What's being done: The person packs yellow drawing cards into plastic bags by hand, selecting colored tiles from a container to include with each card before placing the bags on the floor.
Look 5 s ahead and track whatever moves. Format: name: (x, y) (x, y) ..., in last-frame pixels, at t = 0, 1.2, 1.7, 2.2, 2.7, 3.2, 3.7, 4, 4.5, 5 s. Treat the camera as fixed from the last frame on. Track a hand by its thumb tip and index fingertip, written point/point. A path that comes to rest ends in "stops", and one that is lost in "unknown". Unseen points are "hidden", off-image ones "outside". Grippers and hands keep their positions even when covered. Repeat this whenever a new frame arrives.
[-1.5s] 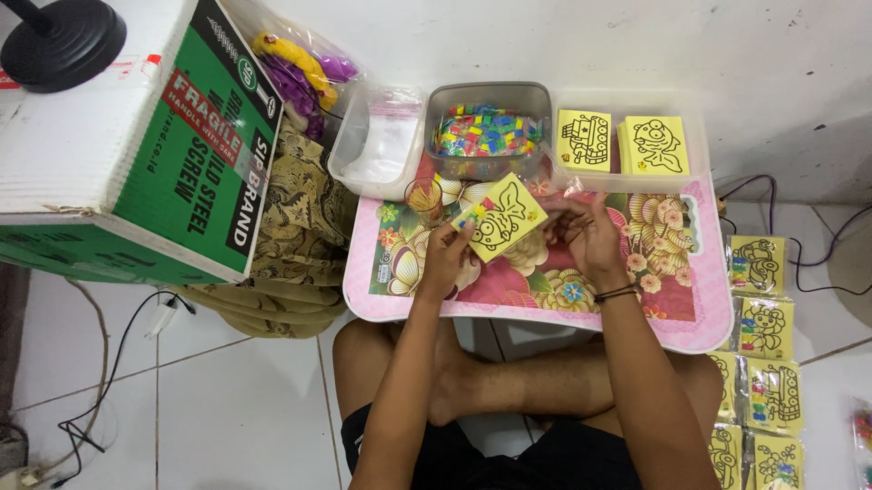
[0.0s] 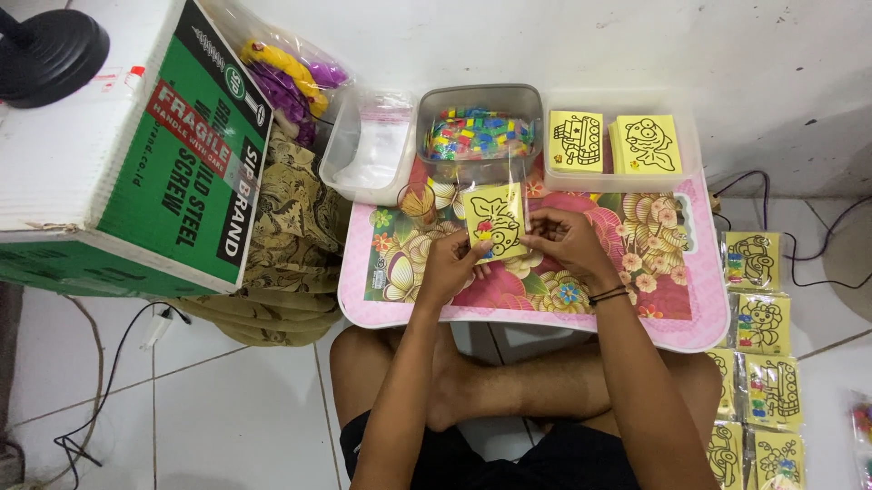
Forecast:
bagged yellow fish card with colored tiles: (495, 222) (517, 242) (513, 257) (512, 253) (518, 258) (506, 260) (509, 256) (514, 251) (511, 243) (562, 222)
left hand: (491, 242)/(491, 248) (514, 266)/(487, 274) (484, 239)/(487, 238) (484, 239)/(481, 217) (484, 240)/(473, 211) (474, 237)/(478, 233) (477, 232)/(482, 219) (483, 237)/(480, 219) (479, 235)/(471, 216) (472, 236)/(470, 216)
right hand: (520, 240)/(522, 223) (535, 225)/(538, 186) (528, 235)/(528, 199) (531, 222)/(537, 221) (533, 222)/(538, 215) (545, 213)/(536, 202) (532, 227)/(533, 198) (538, 217)/(538, 197) (528, 233)/(540, 194) (581, 220)/(591, 220)

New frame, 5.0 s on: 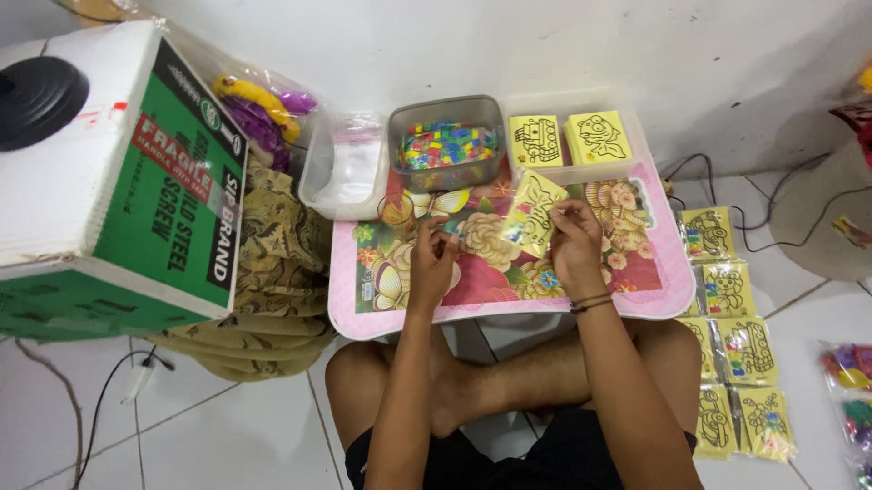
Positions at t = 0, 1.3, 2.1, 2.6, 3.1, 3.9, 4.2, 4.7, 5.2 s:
bagged yellow fish card with colored tiles: (534, 214) (672, 231) (655, 229) (683, 231) hidden hidden hidden hidden hidden
clear plastic bag: hidden hidden hidden hidden hidden (346, 157) (342, 158) (371, 158) (460, 260)
left hand: (453, 237)/(448, 218) (467, 231)/(455, 217) (465, 231)/(457, 219) (454, 239)/(451, 224) (438, 244)/(440, 232) (462, 253)/(464, 246) (460, 245)/(459, 260) (440, 234)/(452, 231) (449, 238)/(453, 240)
right hand: (551, 210)/(560, 208) (692, 235)/(694, 212) (640, 238)/(648, 228) (767, 169)/(799, 143) (414, 134)/(392, 113) (347, 203)/(348, 201) (338, 198)/(341, 191) (398, 178)/(396, 184) (487, 293)/(483, 291)

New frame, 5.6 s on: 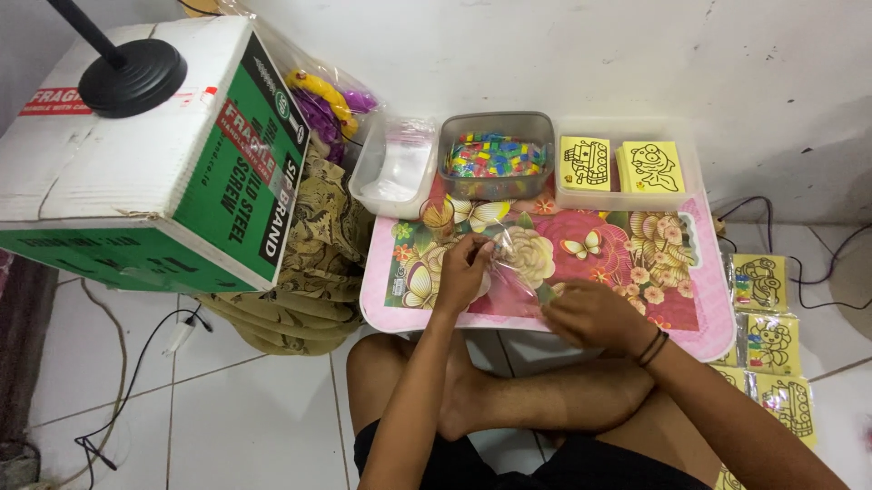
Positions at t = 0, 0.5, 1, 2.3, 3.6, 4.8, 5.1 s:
clear plastic bag: (510, 272) (510, 259) (514, 248) (513, 259) (516, 256) stops
left hand: (489, 244)/(494, 244) (499, 250)/(495, 246) stops
right hand: (546, 322)/(548, 314) (518, 242)/(515, 201) (532, 225)/(534, 204) (533, 233)/(527, 246) (570, 220)/(535, 235) (585, 207)/(556, 198) (627, 172)/(619, 166)

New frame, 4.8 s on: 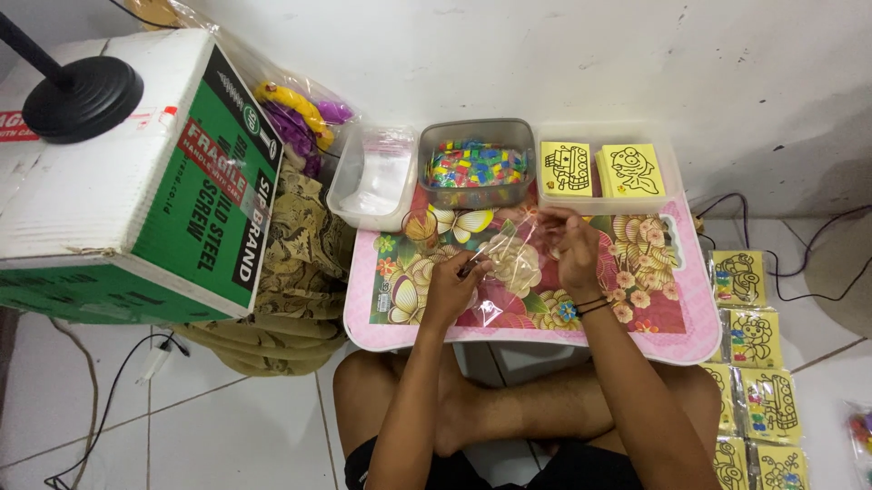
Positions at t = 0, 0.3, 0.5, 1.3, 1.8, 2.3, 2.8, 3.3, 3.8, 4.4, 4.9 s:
clear plastic bag: (503, 265) (504, 265) (504, 266) (505, 267) (505, 269) (503, 270) (508, 273) (504, 273) (503, 272) (504, 285) (500, 290)
yellow card with tank drawing: (565, 169) (565, 169) (565, 169) (569, 168) (570, 163) (589, 146) (605, 210) (589, 229) (583, 239) (554, 254) (537, 262)
right hand: (571, 217)/(541, 208) (611, 180)/(603, 174) (615, 174)/(616, 164) (576, 183)/(595, 186) (577, 177)/(596, 174) (601, 152)/(611, 146) (593, 225)/(607, 214) (574, 251)/(626, 209) (595, 238)/(616, 219) (568, 248)/(582, 227) (547, 263)/(558, 234)

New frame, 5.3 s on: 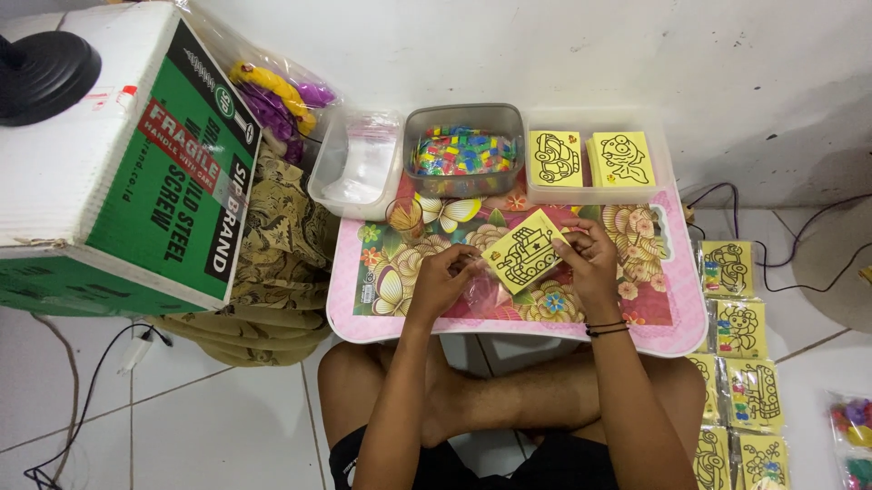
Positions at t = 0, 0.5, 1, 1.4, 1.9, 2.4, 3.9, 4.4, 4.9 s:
clear plastic bag: (486, 283) (485, 285) (489, 281) (509, 260) stops
yellow card with tank drawing: (526, 252) (526, 253) (525, 257) (523, 253) (518, 249) (505, 255) (505, 254) (505, 251) (498, 255)
left hand: (484, 264)/(480, 255) (480, 260)/(480, 263) (477, 259)/(480, 265) (470, 250)/(476, 246) (472, 256)/(478, 262) (471, 257)/(473, 266) (476, 258)/(470, 228) (473, 262)/(468, 229) (473, 258)/(461, 221)
right hand: (554, 241)/(567, 220) (555, 242)/(566, 218) (554, 240)/(559, 226) (552, 240)/(557, 232) (563, 233)/(557, 226) (546, 248)/(548, 233) (539, 249)/(544, 243) (538, 249)/(546, 237) (530, 255)/(535, 239)

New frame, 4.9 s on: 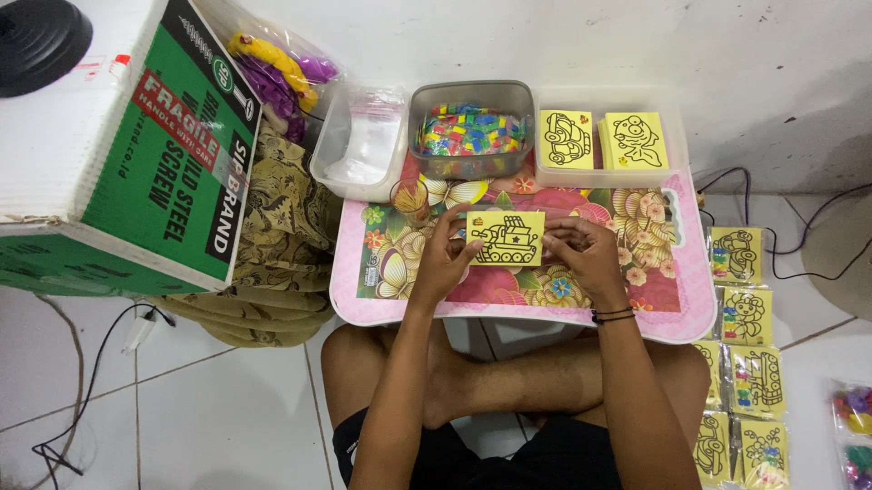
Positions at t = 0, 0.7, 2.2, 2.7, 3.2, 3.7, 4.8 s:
clear plastic bag: (516, 238) (519, 238) (515, 241) (507, 232) (492, 224) (491, 221) (490, 242)
yellow card with tank drawing: (504, 238) (509, 238) (506, 241) (494, 234) (481, 227) (481, 225) (480, 245)
left hand: (479, 241)/(467, 203) (479, 239)/(483, 242) (488, 249)/(488, 230) (472, 237)/(479, 233) (461, 232)/(468, 223) (458, 231)/(465, 222) (470, 249)/(479, 241)
right hand: (538, 239)/(543, 223) (543, 235)/(555, 208) (542, 233)/(550, 220) (565, 215)/(579, 195) (576, 236)/(594, 200) (546, 226)/(559, 211) (435, 208)/(421, 198)

